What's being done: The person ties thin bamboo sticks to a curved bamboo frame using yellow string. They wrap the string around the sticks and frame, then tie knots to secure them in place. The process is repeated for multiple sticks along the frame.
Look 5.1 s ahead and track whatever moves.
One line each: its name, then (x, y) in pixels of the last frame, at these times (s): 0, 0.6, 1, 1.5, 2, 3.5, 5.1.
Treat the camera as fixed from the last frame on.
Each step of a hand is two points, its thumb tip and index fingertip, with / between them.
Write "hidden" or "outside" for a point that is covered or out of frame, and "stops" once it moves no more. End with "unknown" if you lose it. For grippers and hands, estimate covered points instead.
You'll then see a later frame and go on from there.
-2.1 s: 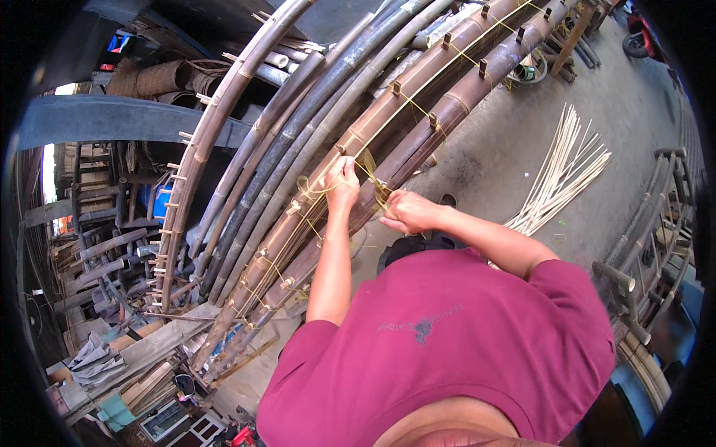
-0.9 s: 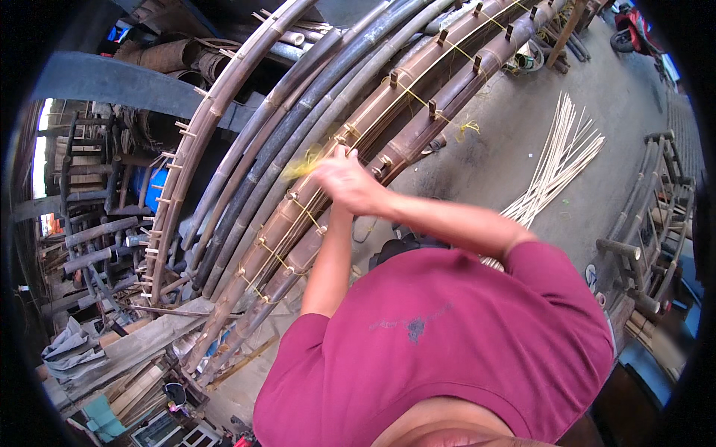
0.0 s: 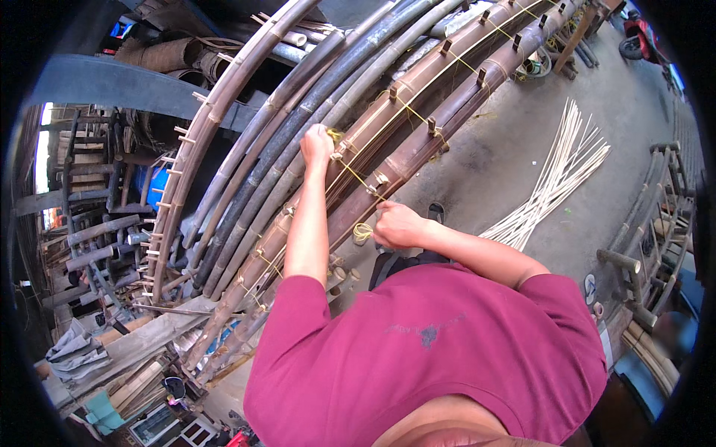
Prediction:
yellow string: (304, 223) (301, 223) (283, 215) (311, 221) (313, 215) (320, 209) (320, 209)
yellow string: (270, 264) (270, 264) (270, 264) (270, 264) (270, 264) (286, 249) (246, 290)
yellow string: (251, 294) (251, 294) (251, 294) (251, 294) (251, 294) (251, 294) (257, 251)
left hand: (321, 126)/(324, 126) (317, 217)/(309, 214) (309, 215)/(311, 213) (276, 170)/(285, 170) (179, 203)/(174, 198) (243, 217)/(247, 213) (184, 208)/(185, 203)
right hand: (382, 237)/(390, 233) (281, 235)/(282, 241) (262, 200)/(278, 200) (335, 280)/(350, 275) (402, 243)/(383, 236) (325, 277)/(314, 276) (314, 291)/(309, 299)

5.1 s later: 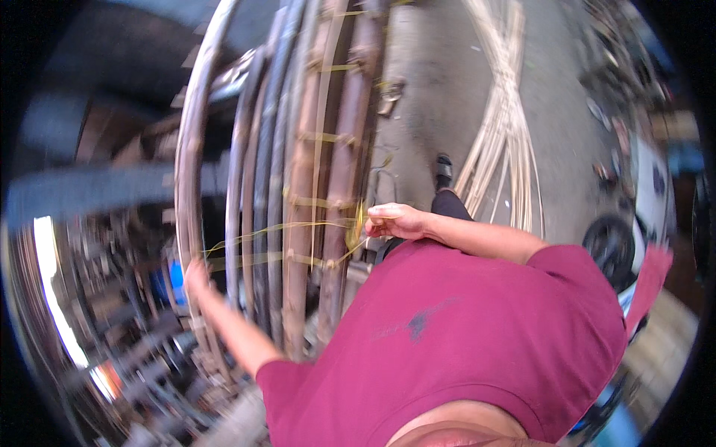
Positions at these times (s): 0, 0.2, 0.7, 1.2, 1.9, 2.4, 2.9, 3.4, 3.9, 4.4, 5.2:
thin bamboo stick: hidden hidden hidden (513, 134) outside outside outside outside outside outside outside
yellow string: (296, 226) (318, 262) hidden hidden hidden hidden hidden hidden hidden hidden hidden
left hand: (206, 247)/(207, 245) (147, 261)/(138, 262) (494, 117)/(489, 111) (510, 129)/(503, 131) (489, 60)/(482, 60) outside (340, 54)/(335, 66) outside outside outside outside
right hand: (375, 211)/(377, 224) (408, 208)/(407, 218) (489, 119)/(488, 123) (514, 126)/(515, 130) (544, 13)/(540, 16) outside (415, 15)/(414, 23) outside outside outside outside

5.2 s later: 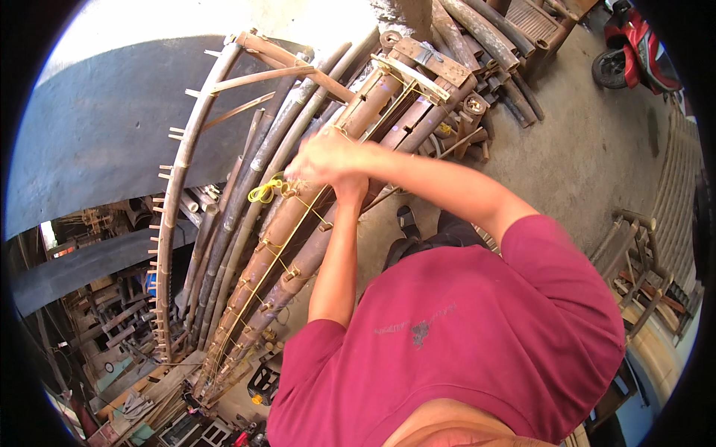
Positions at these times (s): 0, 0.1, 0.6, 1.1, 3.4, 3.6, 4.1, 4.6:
thin bamboo stick: (272, 266) (267, 266) (259, 278) stops
yellow string: (302, 173) (322, 159) (361, 151) (356, 148) stops
yellow string: (403, 84) (403, 84) (403, 84) (422, 99) (401, 92) (401, 92) hidden hidden
yellow string: hidden hidden (308, 199) (308, 199) (322, 225) (309, 217) (279, 263) (272, 266)
left hand: (357, 155)/(353, 151) (354, 150)/(354, 148) (321, 112)/(332, 113) (401, 98)/(396, 95) (309, 202)/(312, 200) (270, 164)/(273, 161) (284, 247)/(280, 244) (280, 250)/(284, 244)
right hand: (301, 162)/(310, 157) (309, 136)/(324, 130) (387, 214)/(403, 214) (456, 120)/(448, 119) (335, 266)/(347, 261) (341, 244)/(340, 248) (291, 267)/(281, 265) (277, 302)/(295, 299)

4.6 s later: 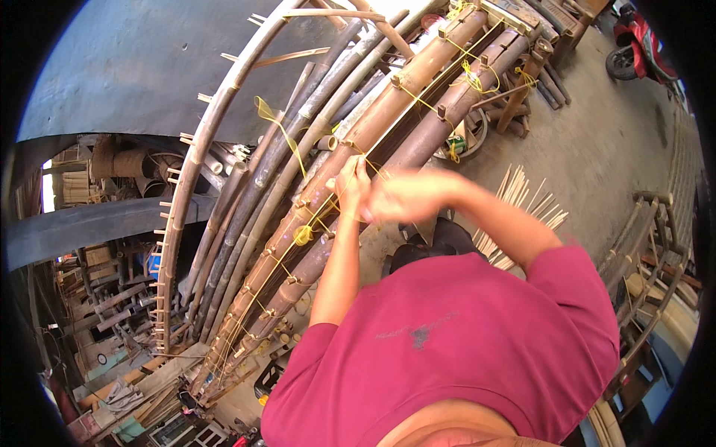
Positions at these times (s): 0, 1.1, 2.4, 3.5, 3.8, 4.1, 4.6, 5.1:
yellow string: hidden hidden hidden hidden (238, 342) (238, 342) (242, 333) (246, 325)
yellow string: (281, 265) (281, 265) (283, 264) (284, 261) (282, 245) (277, 266) stops
yellow string: hidden hidden hidden hidden (266, 275) (255, 275) (233, 273) (259, 288)
left hand: (362, 160)/(364, 157) (322, 207)/(319, 204) (278, 250)/(280, 246) (254, 211)/(258, 209) (194, 224)/(198, 222) (243, 284)/(244, 277) (258, 280)/(262, 274) (229, 248)/(233, 243)
right hand: (368, 208)/(389, 209) (268, 226)/(275, 228) (335, 270)/(321, 280) (384, 247)/(373, 249) (389, 284)/(371, 283) (293, 302)/(283, 307) (224, 297)/(236, 294) (274, 322)/(284, 320)

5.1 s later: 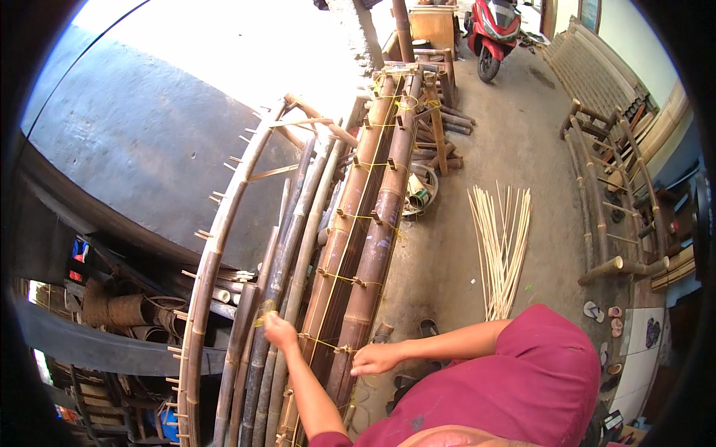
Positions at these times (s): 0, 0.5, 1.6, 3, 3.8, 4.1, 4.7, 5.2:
yellow string: hidden hidden hidden outside (299, 444) stops
left hand: (275, 312)/(277, 311) (301, 390)/(298, 386) (303, 389)/(307, 388) (299, 427)/(289, 420) (261, 402)/(260, 400) (261, 428)/(253, 422) outside outside
right hand: (354, 368)/(364, 367) (351, 385)/(346, 395) (333, 439)/(348, 428) outside/(280, 442) outside (341, 424)/(336, 435) outside outside

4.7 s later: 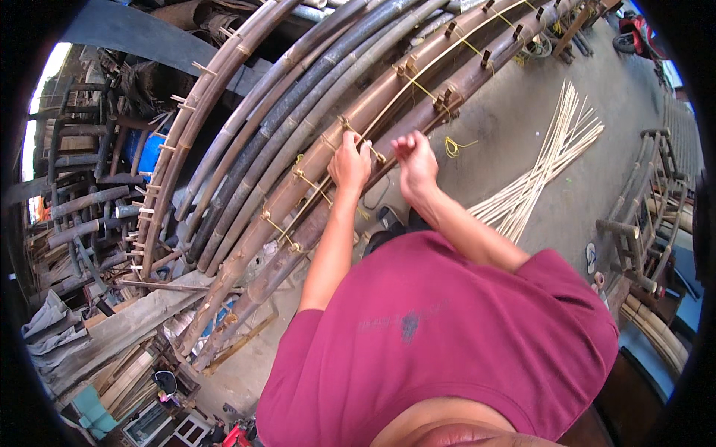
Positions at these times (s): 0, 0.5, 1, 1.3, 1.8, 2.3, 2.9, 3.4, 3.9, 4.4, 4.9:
yellow string: (361, 143) (327, 140) (362, 143) stops
yellow string: (281, 230) (281, 230) (281, 230) hidden hidden hidden (283, 231) (281, 234) (279, 262) (294, 244) (299, 244)
left hand: (367, 142)/(356, 139) (353, 140)/(351, 142) (319, 90)/(321, 91) (283, 156)/(281, 158) (315, 184)/(317, 183) (279, 145)/(289, 147) (265, 214)/(262, 212) (284, 225)/(286, 221) (262, 221)/(271, 218) (233, 170)/(231, 162) (228, 184)/(225, 181)
right hand: (400, 138)/(388, 147) (330, 154)/(340, 164) (402, 196)/(412, 192) (354, 233)/(349, 231) (275, 164)/(293, 155) (327, 264)/(347, 260) (332, 247)/(327, 257) (247, 207)/(261, 187) (307, 278)/(323, 278) (468, 217)/(461, 235) (503, 188)/(499, 199)

